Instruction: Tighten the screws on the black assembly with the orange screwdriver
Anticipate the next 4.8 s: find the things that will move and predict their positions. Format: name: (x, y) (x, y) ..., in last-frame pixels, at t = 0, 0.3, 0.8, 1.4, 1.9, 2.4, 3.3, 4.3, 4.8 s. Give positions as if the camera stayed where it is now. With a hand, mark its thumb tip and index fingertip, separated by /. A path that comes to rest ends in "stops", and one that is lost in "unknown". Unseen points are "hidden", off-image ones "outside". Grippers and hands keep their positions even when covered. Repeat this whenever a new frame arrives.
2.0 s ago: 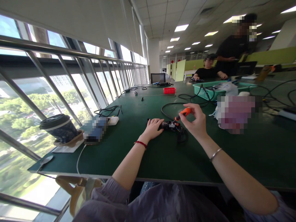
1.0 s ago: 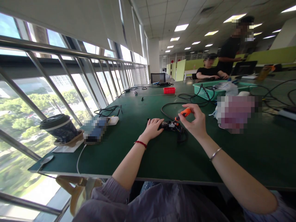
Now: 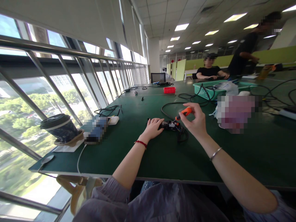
orange screwdriver: (184, 113) (185, 114) (184, 114) (183, 113) (183, 113) (187, 117) (191, 117) stops
right hand: (180, 114)/(183, 108) (180, 114)/(183, 109) (180, 114)/(182, 108) (180, 114)/(184, 105) (180, 115)/(183, 105) (181, 113)/(183, 111) (192, 112)/(191, 118) (185, 113)/(186, 110) (186, 111)/(186, 115)

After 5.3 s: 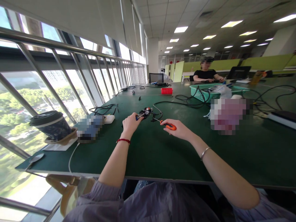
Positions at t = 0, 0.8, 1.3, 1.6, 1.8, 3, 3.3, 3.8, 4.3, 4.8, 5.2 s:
orange screwdriver: (167, 125) (166, 126) (171, 121) (183, 112) (184, 114) (177, 121) (175, 120) (173, 119) (172, 120) stops
black assembly with cable: (140, 116) (114, 119) (117, 114) (159, 120) (169, 126) (166, 124) (163, 122) (162, 122) stops
left hand: (142, 117)/(138, 118) (113, 121)/(113, 118) (115, 117)/(116, 113) (156, 121)/(160, 117) (169, 128)/(171, 123) (134, 123)/(136, 123) (140, 126)/(141, 125) (155, 131)/(157, 132) (158, 132)/(161, 133) (159, 128)/(162, 128) (161, 125)/(163, 126)
right hand: (164, 130)/(161, 127) (164, 132)/(161, 129) (168, 125)/(166, 122) (179, 115)/(178, 111) (180, 115)/(179, 113) (175, 129)/(173, 120) (171, 128)/(171, 119) (172, 126)/(169, 118) (169, 128)/(167, 120) stops

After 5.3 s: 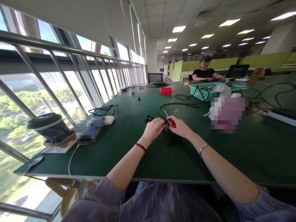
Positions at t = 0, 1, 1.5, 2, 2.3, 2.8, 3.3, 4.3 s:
orange screwdriver: (171, 121) (170, 122) (170, 122) (170, 123) (171, 121) (171, 120) (180, 112) (180, 116)
left hand: (162, 125)/(164, 126) (162, 126)/(165, 127) (161, 134)/(160, 133) (166, 127)/(167, 127) (165, 127)/(166, 126) (166, 128)/(167, 127) (167, 129)/(165, 130) (161, 129)/(162, 121)
right hand: (169, 128)/(166, 120) (169, 128)/(166, 121) (171, 131)/(166, 120) (171, 130)/(167, 121) (169, 125)/(167, 120) (168, 122)/(168, 119) (176, 112)/(175, 112) (178, 111)/(178, 116)

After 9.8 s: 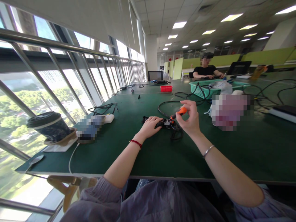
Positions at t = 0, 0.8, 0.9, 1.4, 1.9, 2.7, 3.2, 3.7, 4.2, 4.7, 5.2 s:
right hand: (177, 114)/(180, 106) (176, 113)/(180, 106) (176, 114)/(179, 105) (177, 114)/(181, 104) (177, 113)/(180, 104) (176, 112)/(178, 110) (175, 112)/(178, 109) (175, 113)/(177, 110) (175, 113)/(177, 113) (174, 113)/(176, 111) (175, 112)/(178, 110)

